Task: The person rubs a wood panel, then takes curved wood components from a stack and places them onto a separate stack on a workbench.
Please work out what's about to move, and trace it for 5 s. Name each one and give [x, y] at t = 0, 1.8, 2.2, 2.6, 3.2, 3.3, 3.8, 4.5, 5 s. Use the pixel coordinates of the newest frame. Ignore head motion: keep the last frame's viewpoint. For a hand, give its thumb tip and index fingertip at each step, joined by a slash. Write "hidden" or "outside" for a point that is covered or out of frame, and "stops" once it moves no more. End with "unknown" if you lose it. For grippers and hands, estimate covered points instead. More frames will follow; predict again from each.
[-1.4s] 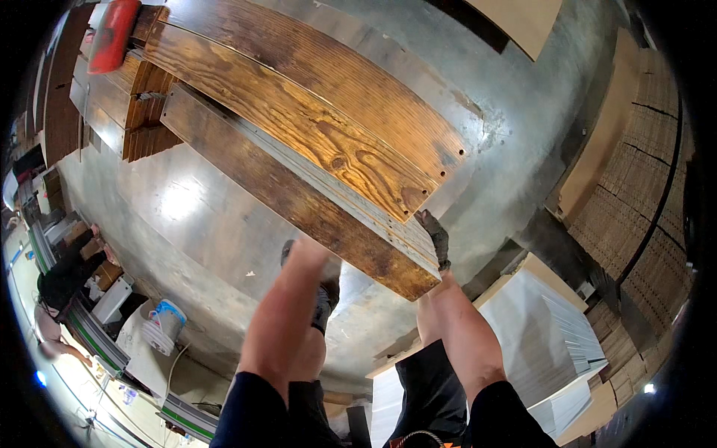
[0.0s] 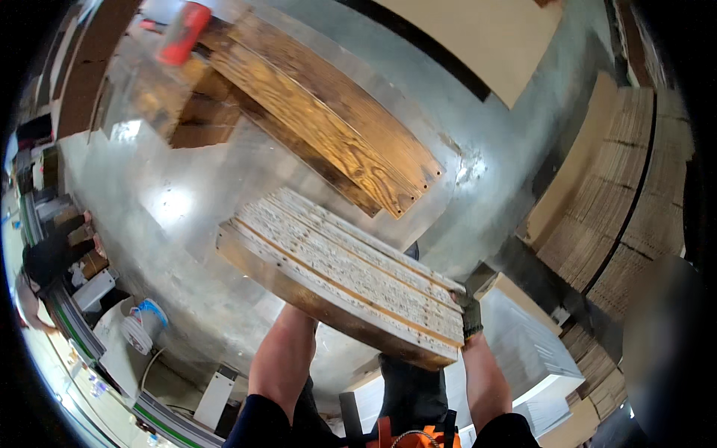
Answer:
bundle of brown wooden slats: [342, 286] outside outside outside outside outside outside outside outside
right hand: [452, 294]/[448, 286] [215, 441]/[221, 435] [199, 440]/[204, 436] outside/[216, 446] outside outside outside outside outside

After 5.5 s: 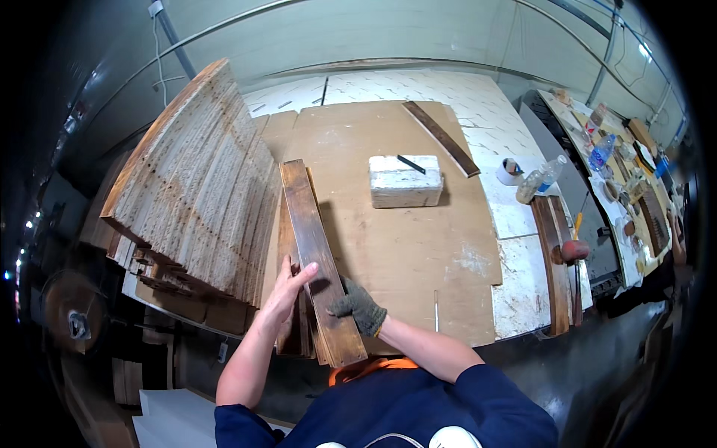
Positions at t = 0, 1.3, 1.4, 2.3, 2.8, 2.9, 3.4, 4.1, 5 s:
bundle of brown wooden slats: [318, 258] [402, 227] [403, 226] [404, 218] [398, 219] [399, 218] [405, 219] [406, 220] [398, 220]
left hand: [315, 266]/[292, 254] [387, 248]/[402, 209] [387, 247]/[402, 208] [365, 252]/[368, 206] [361, 245]/[357, 202] [364, 244]/[355, 199] [329, 221]/[308, 211] [330, 219]/[320, 206] [356, 241]/[357, 201]
right hand: [328, 309]/[319, 277] [445, 323]/[447, 304] [444, 322]/[447, 304] [464, 253]/[474, 218] [461, 230]/[458, 197] [463, 231]/[461, 197] [463, 242]/[483, 207] [467, 243]/[481, 204] [476, 239]/[471, 197]

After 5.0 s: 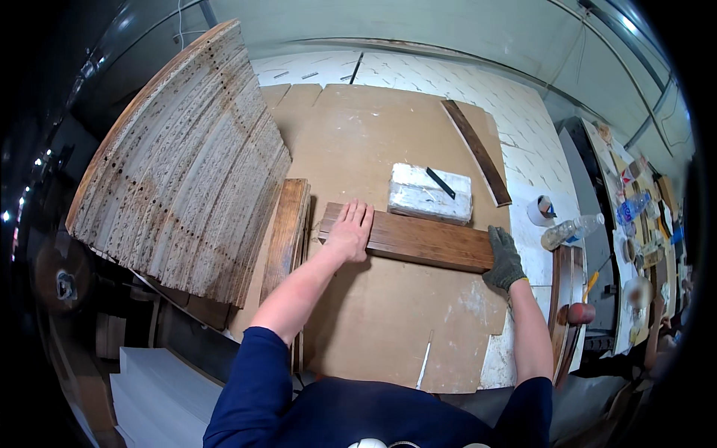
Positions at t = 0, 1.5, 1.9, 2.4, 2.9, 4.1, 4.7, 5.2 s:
bundle of brown wooden slats: [286, 249] [318, 292] [378, 287] [399, 307] [399, 276] [406, 272] stops
left hand: [358, 251]/[367, 206] [324, 299]/[313, 284] [359, 329]/[340, 281] [405, 321]/[428, 294] [398, 290]/[418, 264] [319, 278]/[308, 234] stops
right hand: [486, 274]/[493, 227] [334, 317]/[323, 299] [388, 386]/[378, 366] [463, 340]/[473, 298] [461, 310]/[469, 271] [470, 302]/[499, 267] [474, 298]/[497, 274] [472, 299]/[495, 269]

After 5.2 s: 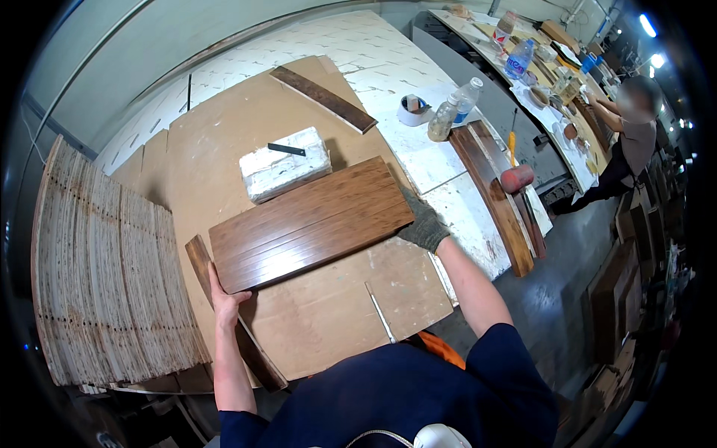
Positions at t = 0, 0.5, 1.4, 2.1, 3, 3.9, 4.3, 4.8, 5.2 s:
single brown wooden slat: [232, 320] [232, 320] [232, 320] [232, 320] [232, 320] [223, 311] [216, 275] [312, 291] [330, 266]
left hand: [249, 297]/[216, 261] [247, 298]/[216, 258] [250, 295]/[224, 271] [254, 290]/[229, 274] [252, 287]/[224, 267] [240, 324]/[206, 328] [244, 346]/[214, 340] [294, 309]/[306, 296] [305, 289]/[310, 273]
right hand: [395, 230]/[400, 190] [393, 228]/[400, 188] [400, 229]/[405, 197] [405, 226]/[409, 194] [403, 228]/[408, 194] [418, 223]/[417, 191] [428, 233]/[432, 196] [404, 260]/[411, 225] [411, 250]/[428, 218]

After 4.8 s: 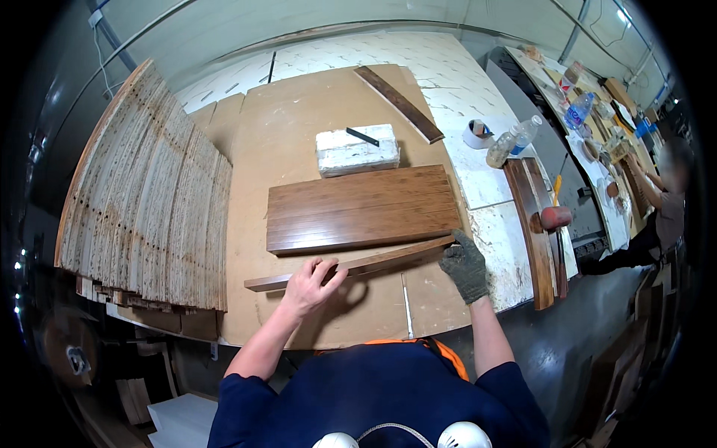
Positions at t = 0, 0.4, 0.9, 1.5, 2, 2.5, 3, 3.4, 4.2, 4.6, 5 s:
single brown wooden slat: [353, 267] [374, 250] [373, 251] [367, 248] [364, 247] [367, 246] [367, 246] hidden hidden hidden hidden
left hand: [329, 281]/[346, 270] [344, 267]/[355, 251] [294, 275]/[248, 261] [289, 265]/[276, 256] [288, 266]/[279, 258] [281, 265]/[267, 254] [349, 310]/[352, 294] [387, 362]/[396, 349] outside outside outside
right hand: [441, 264]/[455, 234] [448, 259]/[470, 233] [446, 255]/[463, 233] [450, 244]/[459, 229] [451, 243]/[460, 228] [448, 246]/[462, 227] [477, 377]/[490, 375] [388, 442]/[387, 444] outside outside outside

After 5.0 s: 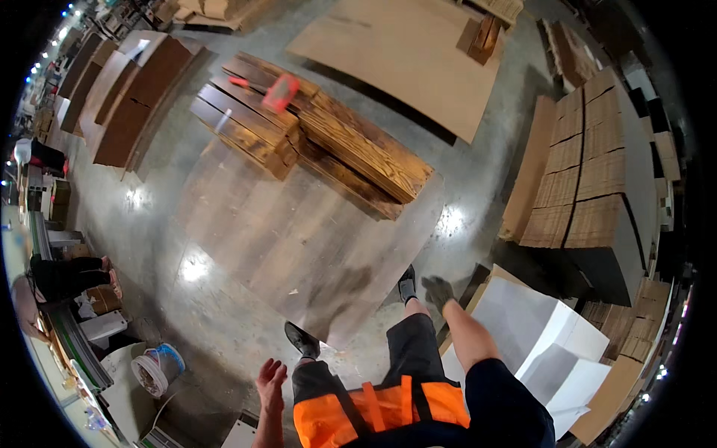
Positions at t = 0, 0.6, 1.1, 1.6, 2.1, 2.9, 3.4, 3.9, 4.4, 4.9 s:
small bundle of brown wooden slats: [347, 184] [353, 180] [357, 185] [357, 189] [343, 196] [343, 275] [190, 430] outside outside outside
left hand: [286, 365]/[274, 355] [383, 282]/[372, 278] [354, 256]/[346, 257] [370, 232]/[367, 236] [362, 232]/[369, 233] [358, 306]/[357, 293] [231, 430]/[198, 395] outside outside outside
right hand: [423, 279]/[425, 283] [396, 215]/[397, 213] [390, 234]/[394, 229] [388, 229]/[393, 219] [368, 240]/[370, 224] [370, 356]/[368, 339] [212, 398]/[177, 384] outside outside outside

